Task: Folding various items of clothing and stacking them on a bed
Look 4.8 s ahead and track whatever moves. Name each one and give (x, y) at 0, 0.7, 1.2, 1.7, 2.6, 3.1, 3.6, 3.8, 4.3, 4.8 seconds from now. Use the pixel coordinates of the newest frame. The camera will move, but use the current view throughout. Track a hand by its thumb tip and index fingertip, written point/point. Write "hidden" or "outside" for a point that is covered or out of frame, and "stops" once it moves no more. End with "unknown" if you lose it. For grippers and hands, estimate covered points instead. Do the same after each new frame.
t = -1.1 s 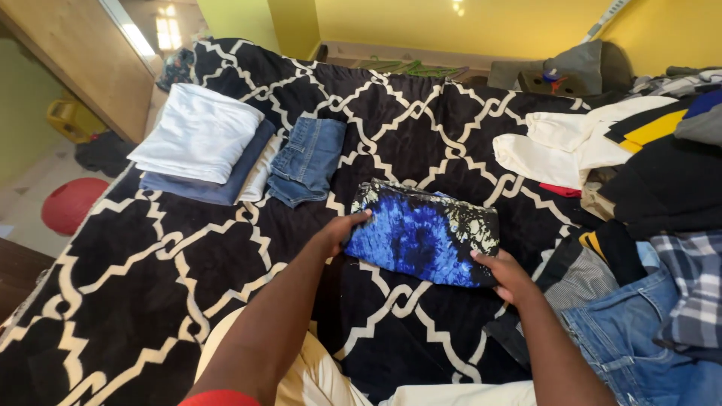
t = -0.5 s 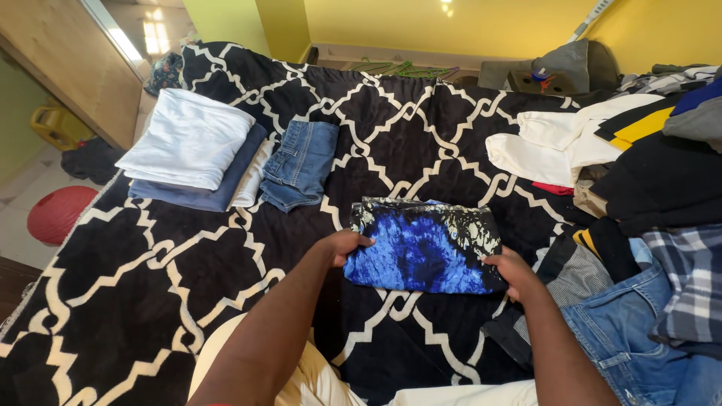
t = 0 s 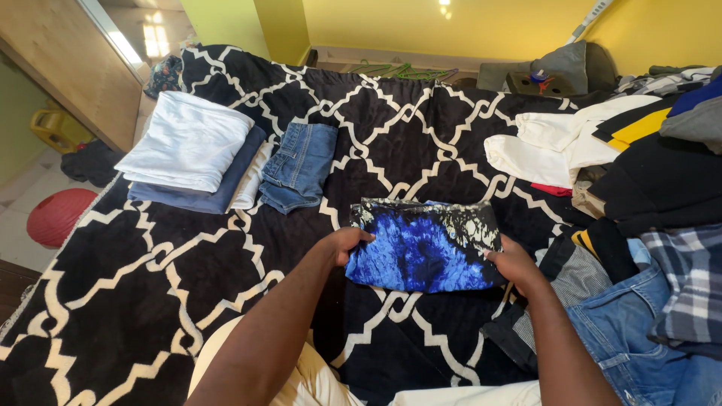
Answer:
blue and black tie-dye garment: (425, 246) (434, 242) (408, 245) (404, 240) (297, 149) (295, 147) (291, 148) (302, 153) stops
left hand: (378, 236)/(375, 242) (394, 239)/(394, 249) (388, 224)/(404, 241) (399, 227)/(392, 227) (274, 150)/(267, 137) (315, 143)/(301, 119) (325, 170)/(326, 141) (327, 169)/(325, 142) (329, 163)/(304, 141) (302, 217)/(287, 183)
right hand: (480, 250)/(483, 230) (482, 237)/(484, 209) (426, 269)/(419, 258) (419, 256)/(435, 233) (437, 264)/(434, 259) (437, 265)/(433, 260) (436, 265)/(432, 260) (436, 266)/(432, 260) (439, 265)/(434, 260) (431, 267)/(430, 263)

